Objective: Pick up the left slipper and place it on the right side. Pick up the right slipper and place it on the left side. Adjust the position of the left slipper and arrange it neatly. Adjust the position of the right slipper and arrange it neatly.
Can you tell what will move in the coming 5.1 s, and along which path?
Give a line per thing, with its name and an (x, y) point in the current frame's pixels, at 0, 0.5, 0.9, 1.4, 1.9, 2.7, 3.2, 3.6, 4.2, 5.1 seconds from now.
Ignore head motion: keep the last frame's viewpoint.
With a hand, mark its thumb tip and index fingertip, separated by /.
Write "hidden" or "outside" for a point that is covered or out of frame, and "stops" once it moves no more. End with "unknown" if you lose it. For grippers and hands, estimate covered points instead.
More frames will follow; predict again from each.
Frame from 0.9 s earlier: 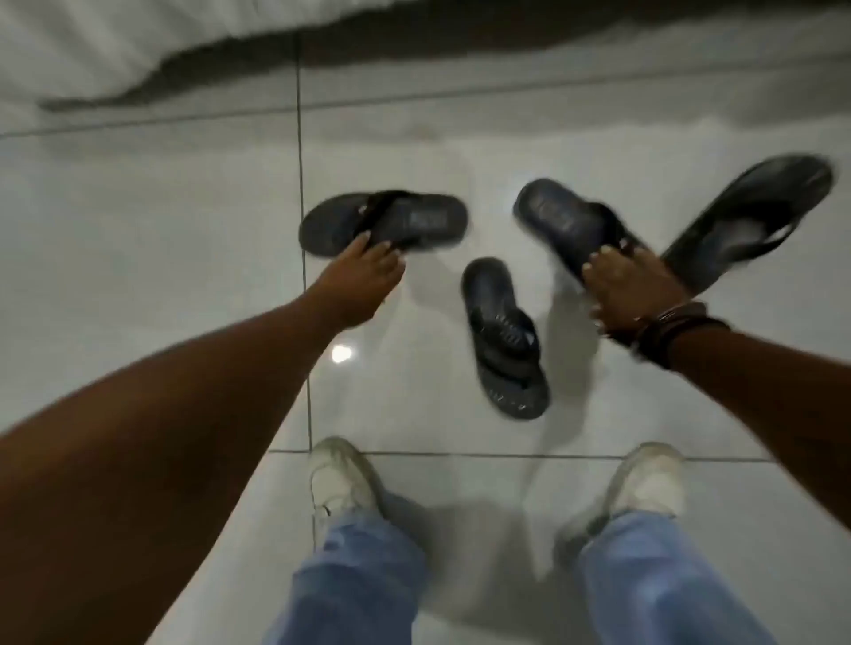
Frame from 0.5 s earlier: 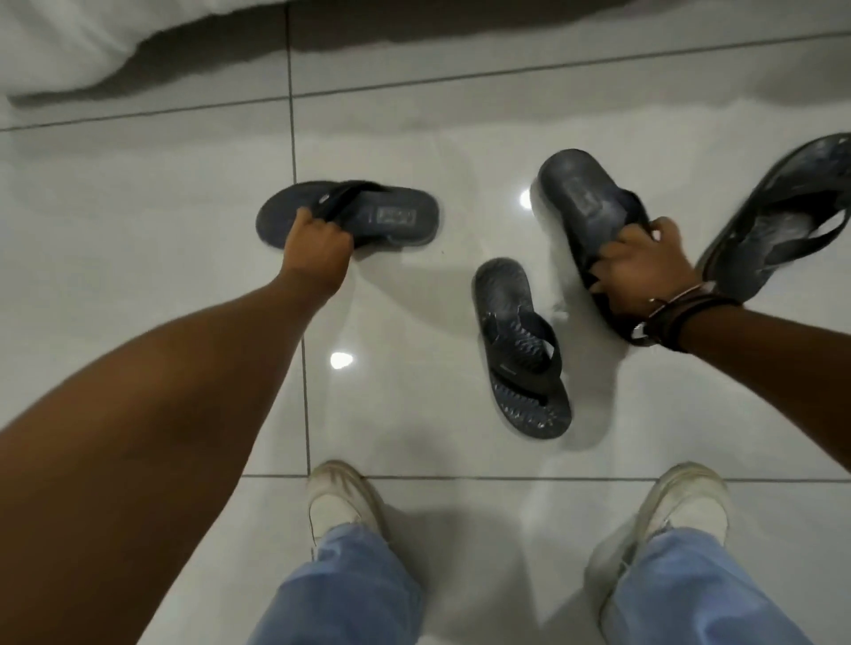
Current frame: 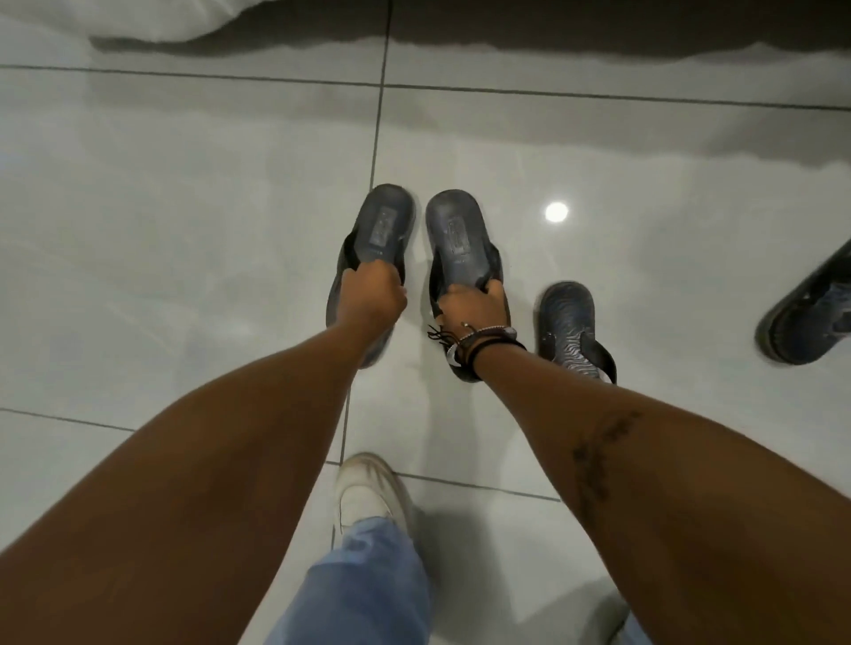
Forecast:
dark flip-flop with heel label: (371, 273) (378, 279) (378, 279) (378, 279) (378, 279) (394, 275) (337, 174) (335, 163) (345, 172) (345, 172)
dark flip-flop with heel label: (465, 282) (469, 284) (473, 287) (473, 287) (473, 287) (476, 282) (402, 190) (410, 180) stops
black textured flip-flop: (574, 348) (574, 348) (564, 366) (644, 349) (686, 350) (684, 341) (684, 341) (684, 341) (678, 351) (767, 194)
black textured flip-flop: (816, 309) (816, 309) outside (806, 327) (770, 350) (768, 326) (768, 326) (768, 326) (786, 345) outside
left hand: (400, 290)/(395, 300) (514, 283)/(493, 300) (628, 392)/(609, 386) (696, 368)/(700, 377) (750, 350)/(738, 364) (441, 284)/(442, 289) (362, 168)/(353, 166) (371, 162)/(353, 158) (571, 356)/(540, 272) (565, 350)/(536, 266)
right hand: (446, 312)/(447, 314) (603, 305)/(584, 290) outside (825, 352)/(813, 343) (756, 354)/(758, 355) (571, 276)/(555, 236) (538, 325)/(556, 237) (547, 321)/(559, 240) (720, 353)/(761, 355) (838, 170)/(831, 188)

